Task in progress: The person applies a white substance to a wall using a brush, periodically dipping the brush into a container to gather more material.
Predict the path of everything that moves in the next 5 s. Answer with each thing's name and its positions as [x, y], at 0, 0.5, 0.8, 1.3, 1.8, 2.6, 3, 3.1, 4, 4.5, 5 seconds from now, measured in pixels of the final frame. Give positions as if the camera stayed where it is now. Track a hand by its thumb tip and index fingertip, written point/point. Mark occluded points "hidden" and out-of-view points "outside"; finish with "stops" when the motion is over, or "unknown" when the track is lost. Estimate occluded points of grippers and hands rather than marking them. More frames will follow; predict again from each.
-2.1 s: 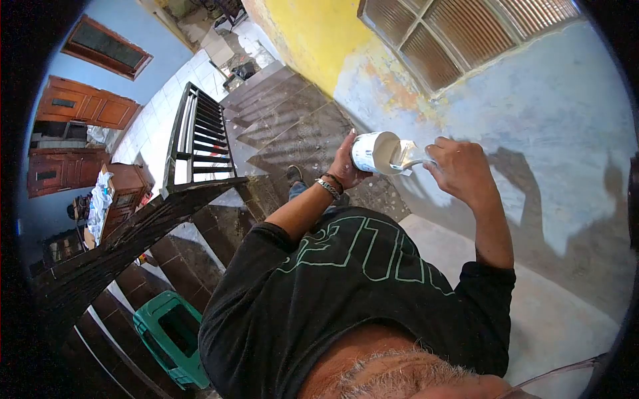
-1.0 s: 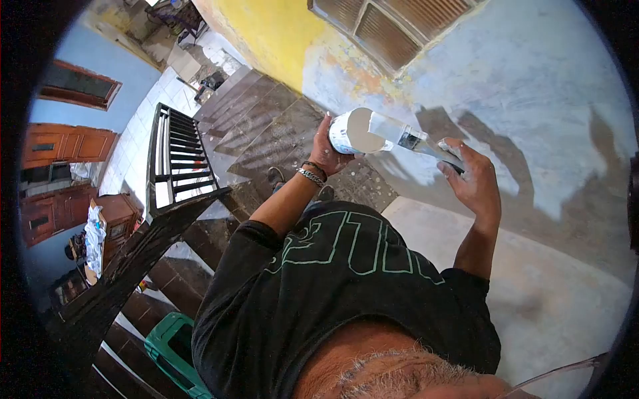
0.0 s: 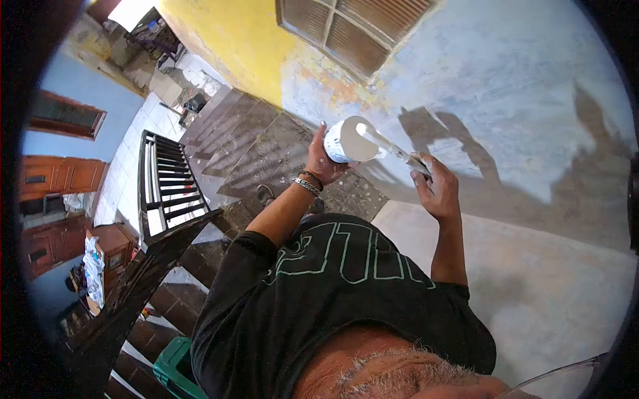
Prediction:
white plastic paint container: [351, 141] [346, 141] [346, 140] [347, 140] [354, 142] [257, 180] [228, 174] [221, 169] [206, 165] [208, 161] [213, 160]
wide paintbrush: [396, 152] [395, 150] [392, 149] [393, 148] [411, 132] [375, 124] [382, 91] [385, 89] [377, 145] [440, 136] [390, 147]
left hand: [320, 121]/[349, 124] [319, 122]/[348, 122] [318, 121]/[349, 123] [321, 121]/[352, 124] [324, 123]/[353, 126] [229, 173]/[253, 166] [204, 170]/[226, 161] [196, 163]/[220, 154] [186, 159]/[208, 151] [191, 157]/[214, 145] [190, 155]/[220, 147]
right hand: [417, 172]/[422, 155] [407, 170]/[413, 156] [406, 170]/[412, 154] [407, 169]/[413, 154] [415, 155]/[421, 145] [374, 134]/[376, 135] [381, 106]/[383, 107] [382, 109]/[385, 109] [379, 148]/[378, 152] [426, 154]/[424, 155] [386, 156]/[380, 160]

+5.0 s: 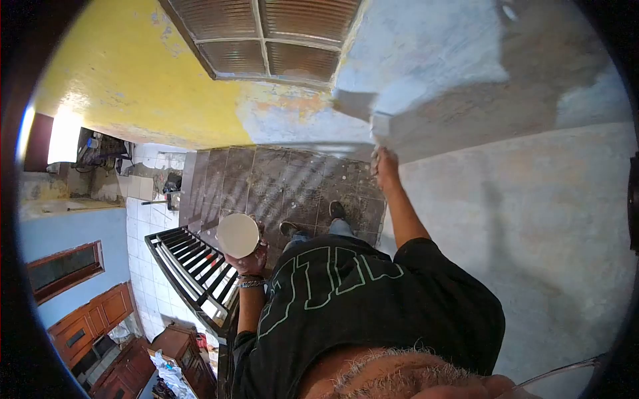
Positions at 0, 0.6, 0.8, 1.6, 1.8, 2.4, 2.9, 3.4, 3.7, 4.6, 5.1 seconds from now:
white plastic paint container: [239, 235] [235, 240] [230, 253] [225, 264] [225, 260] [228, 253] [222, 253] [224, 248] [222, 245] [222, 247] [230, 238]
wide paintbrush: [379, 133] [364, 127] [378, 106] [349, 91] [362, 90] [409, 62] [363, 86] [353, 92] [429, 55] [481, 65] [369, 146]
left hand: [216, 244]/[236, 219] [217, 244]/[232, 221] [214, 257]/[225, 235] [210, 267]/[221, 243] [210, 262]/[221, 238] [210, 257]/[223, 234] [206, 255]/[219, 233] [207, 249]/[222, 226] [205, 246]/[221, 224] [209, 247]/[221, 227] [216, 237]/[230, 217]
right hand: [381, 142]/[377, 148] [360, 136]/[358, 140] [381, 121]/[378, 127] [360, 104]/[355, 110] [376, 113]/[370, 122] [411, 100]/[403, 104] [369, 93]/[367, 102] [358, 102]/[355, 108] [417, 86]/[408, 93] [468, 92]/[453, 92] [376, 154]/[370, 163]

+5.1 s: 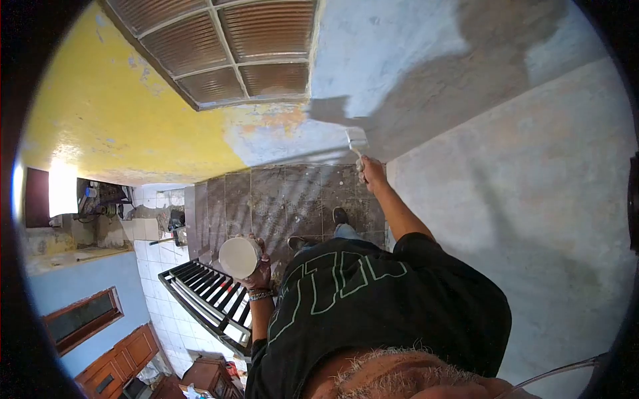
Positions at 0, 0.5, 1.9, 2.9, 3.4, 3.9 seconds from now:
white plastic paint container: [240, 256] [241, 260] [231, 281] [195, 278] [167, 241] [172, 177]
wide paintbrush: [355, 145] [357, 125] [338, 126] [327, 173] [321, 160] [335, 147]
left hand: [225, 258]/[236, 236] [227, 261]/[237, 240] [222, 282]/[225, 260] [191, 277]/[192, 258] [172, 239]/[177, 226] [164, 173]/[179, 166]
right hand: [363, 152]/[359, 161] [359, 142]/[355, 149] [339, 138]/[335, 143] [330, 182]/[329, 187] [323, 166]/[322, 174] [330, 161]/[335, 170]

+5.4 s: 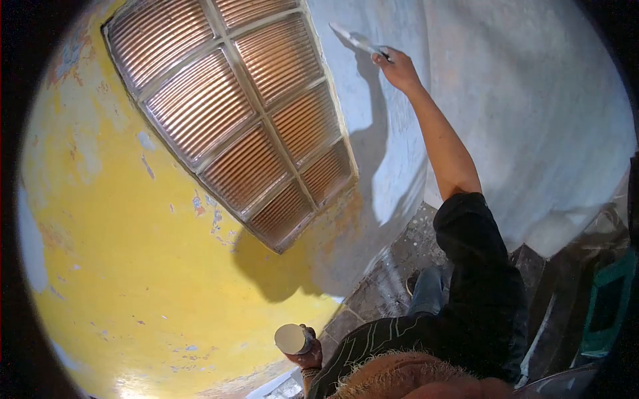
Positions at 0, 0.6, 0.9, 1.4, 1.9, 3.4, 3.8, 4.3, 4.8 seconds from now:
white plastic paint container: [294, 339] [292, 339] [288, 343] [294, 344] [299, 350] [391, 324] [384, 323] [394, 295] [412, 291]
wide paintbrush: [361, 44] [374, 94] [382, 101] [390, 257] [389, 285] [407, 268] [412, 260] [433, 250] [438, 246]
left hand: [280, 342]/[289, 329] [281, 341]/[290, 327] [277, 343]/[286, 328] [282, 344]/[292, 329] [288, 348]/[302, 333] [375, 329]/[377, 314] [373, 320]/[375, 311] [393, 291]/[393, 285] [405, 298]/[406, 283]
right hand: [374, 59]/[378, 60] [386, 114]/[388, 110] [391, 120]/[393, 117] [395, 262]/[398, 269] [396, 295]/[401, 301] [416, 266]/[419, 264] [420, 262]/[420, 259] [428, 255]/[431, 254] [452, 248]/[449, 243]

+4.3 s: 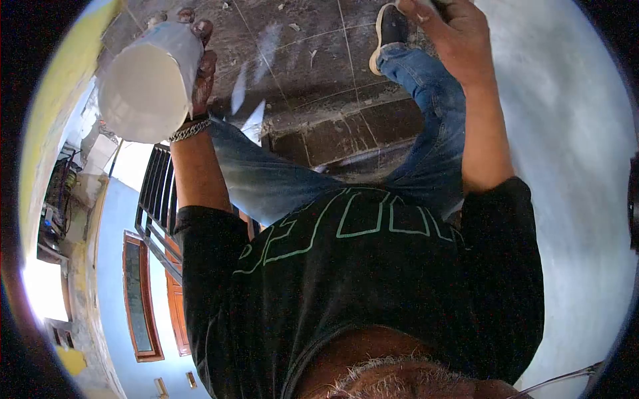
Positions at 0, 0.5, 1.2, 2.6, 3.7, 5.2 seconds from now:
white plastic paint container: [150, 85] [225, 86] [296, 255] [382, 147] [328, 171] [308, 176]
wide paintbrush: [429, 6] [483, 59] [492, 33] [541, 255] [409, 310] [430, 236]
left hand: [150, 66]/[168, 27] [184, 118]/[214, 46] [257, 294]/[290, 253] [269, 181]/[365, 119] [245, 202]/[313, 146] [228, 218]/[282, 152]
right hand: outside/[406, 2] [485, 115]/[497, 85] [470, 57]/[496, 32] [531, 258]/[555, 256] [469, 324]/[470, 339] [463, 231]/[488, 235]

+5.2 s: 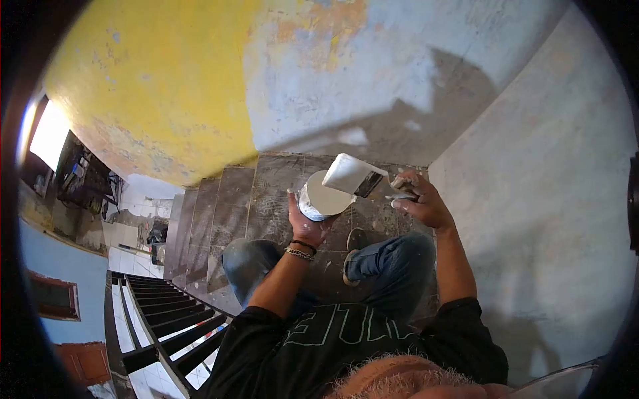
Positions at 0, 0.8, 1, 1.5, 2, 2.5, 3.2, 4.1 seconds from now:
white plastic paint container: [323, 197] [326, 195] [324, 196] [319, 196] [320, 203] [317, 205] stops
wide paintbrush: [367, 181] [371, 174] [378, 147] [374, 53] [365, 11] [365, 15] [363, 56] [352, 84]
left hand: [286, 189]/[320, 181] [284, 191]/[319, 180] [283, 191]/[319, 183] [280, 191]/[313, 182] [277, 193]/[308, 186] unknown
right hand: [395, 203]/[395, 180] [392, 195]/[396, 176] [397, 175]/[397, 164] [380, 74]/[376, 76] [360, 28]/[359, 30] [361, 33]/[360, 34] [360, 72]/[359, 76] [354, 95]/[354, 97]

